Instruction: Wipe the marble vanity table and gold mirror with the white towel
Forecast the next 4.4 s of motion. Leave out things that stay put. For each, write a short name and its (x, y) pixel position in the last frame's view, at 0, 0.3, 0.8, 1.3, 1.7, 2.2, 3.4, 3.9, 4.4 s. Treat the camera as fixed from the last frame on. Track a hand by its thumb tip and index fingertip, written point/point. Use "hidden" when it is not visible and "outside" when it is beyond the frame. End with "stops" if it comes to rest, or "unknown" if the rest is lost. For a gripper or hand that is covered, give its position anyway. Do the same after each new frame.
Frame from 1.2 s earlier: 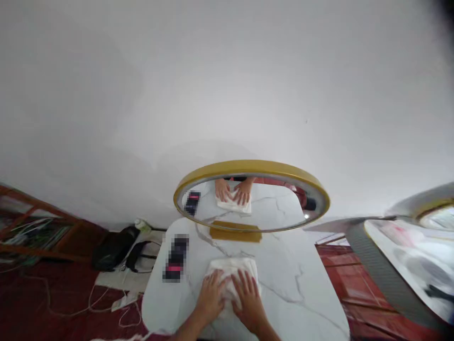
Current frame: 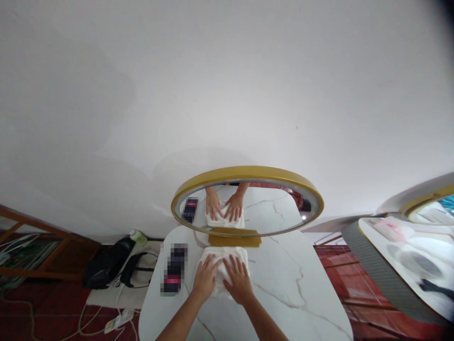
white towel: (223, 268) (224, 284) (228, 311) (228, 294) (231, 273) (234, 299) (249, 273) (251, 293) (251, 307)
left hand: (209, 280)/(222, 259) (209, 302)/(221, 277) outside/(224, 307) (215, 314)/(226, 287) (219, 287)/(228, 264) (219, 324)/(230, 292) (235, 291)/(247, 269) (235, 321)/(246, 293) (233, 333)/(247, 308)

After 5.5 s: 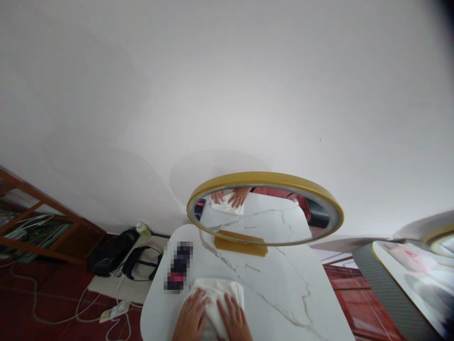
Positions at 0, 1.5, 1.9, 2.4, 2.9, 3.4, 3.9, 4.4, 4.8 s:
white towel: (215, 305) (218, 305) (219, 307) (214, 279) (212, 261) (211, 259) (226, 298) (236, 310) (248, 286)
left hand: (199, 315)/(210, 300) (201, 316)/(213, 300) (200, 317)/(215, 300) (204, 281)/(213, 265) (207, 263)/(210, 244) (205, 260)/(210, 242) (217, 305)/(219, 280) (219, 335)/(227, 306) (229, 309)/(240, 283)
right hand: (220, 330)/(220, 302) (223, 339)/(223, 304) outside/(223, 305) (218, 329)/(219, 286) (210, 303)/(215, 266) (212, 296)/(214, 264) (236, 329)/(233, 301) (249, 338)/(244, 310) (260, 309)/(254, 280)

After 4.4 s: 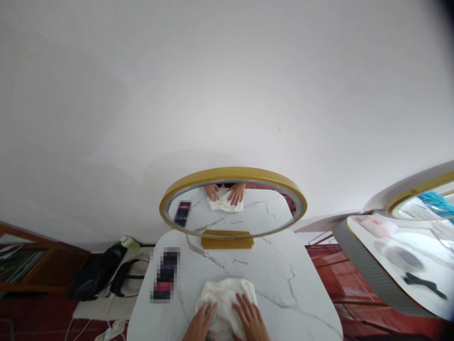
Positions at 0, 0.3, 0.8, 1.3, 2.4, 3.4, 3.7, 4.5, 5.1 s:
white towel: (226, 306) (234, 281) (244, 289) (286, 317) (287, 245) (307, 313) (300, 283) (288, 247) (306, 302)
left hand: (209, 335)/(216, 305) (216, 307)/(225, 279) (230, 312)/(236, 288) outside/(279, 320) (276, 264)/(278, 244) outside/(298, 322) (285, 304)/(292, 285) (279, 267)/(283, 248) (290, 333)/(297, 305)
right hand: (239, 330)/(232, 304) (246, 300)/(240, 273) (258, 310)/(252, 282) outside/(295, 316) (296, 253)/(290, 236) (317, 338)/(313, 309) (309, 296)/(304, 274) (299, 256)/(295, 239) (317, 321)/(315, 295)

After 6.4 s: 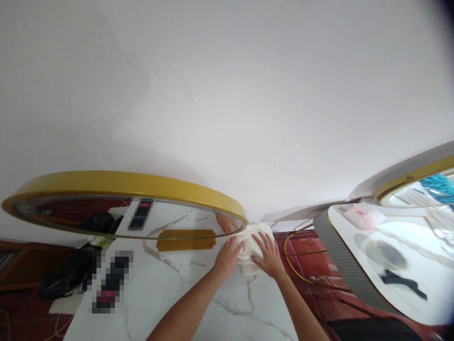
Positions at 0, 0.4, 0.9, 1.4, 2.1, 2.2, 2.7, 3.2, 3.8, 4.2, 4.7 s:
white towel: (251, 244) (252, 251) (259, 301) (262, 313) (251, 253) (251, 248) (251, 250) (253, 294) (252, 319) (243, 286) (238, 251)
left hand: (233, 257)/(244, 242) (234, 264)/(245, 248) (244, 323)/(251, 297) outside/(253, 313) (235, 263)/(244, 251) (234, 258)/(244, 246) (233, 261)/(242, 247) (238, 318)/(244, 291) outside/(241, 321) (224, 294)/(235, 281) (222, 256)/(230, 245)
right hand: (254, 255)/(255, 236) (256, 263)/(257, 244) (265, 317)/(266, 291) (269, 334)/(269, 305) (256, 263)/(256, 244) (255, 257)/(255, 240) (254, 258)/(255, 241) (259, 309)/(261, 284) (255, 340)/(259, 315) (248, 299)/(250, 276) (240, 257)/(244, 240)

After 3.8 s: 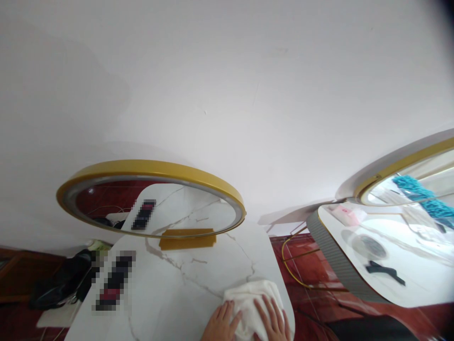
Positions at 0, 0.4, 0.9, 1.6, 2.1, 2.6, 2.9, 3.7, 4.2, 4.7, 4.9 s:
white towel: (251, 309) (243, 278) (236, 246) (237, 249) (242, 291) (244, 303) (242, 277) (241, 238) (251, 277) (261, 307) (259, 293)
left hand: (235, 337)/(241, 312) (224, 288)/(234, 275) (222, 252)/(230, 242) (222, 256)/(229, 244) (223, 308)/(231, 289) (227, 320)/(235, 305) (223, 286)/(233, 273) (226, 244)/(233, 232) (237, 297)/(243, 273) (246, 325)/(252, 309) (243, 307)/(250, 290)
right hand: (254, 330)/(257, 303) (247, 289)/(249, 267) (239, 251)/(242, 236) (239, 253)/(242, 237) (243, 305)/(246, 282) (245, 318)/(252, 295) (245, 287)/(247, 266) unknown

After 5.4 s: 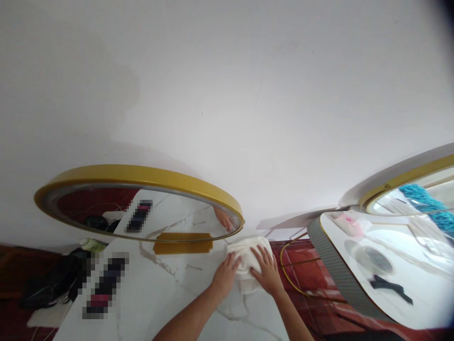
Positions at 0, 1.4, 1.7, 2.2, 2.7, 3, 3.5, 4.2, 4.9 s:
white towel: (248, 261) (206, 337) (194, 318) (190, 285) (177, 329) outside (167, 318) (168, 291) outside
left hand: (229, 270)/(241, 257) outside/(193, 339) (161, 334)/(182, 312) (168, 303)/(182, 277) outside/(165, 328) outside (145, 332)/(158, 309) (149, 306)/(160, 282) outside

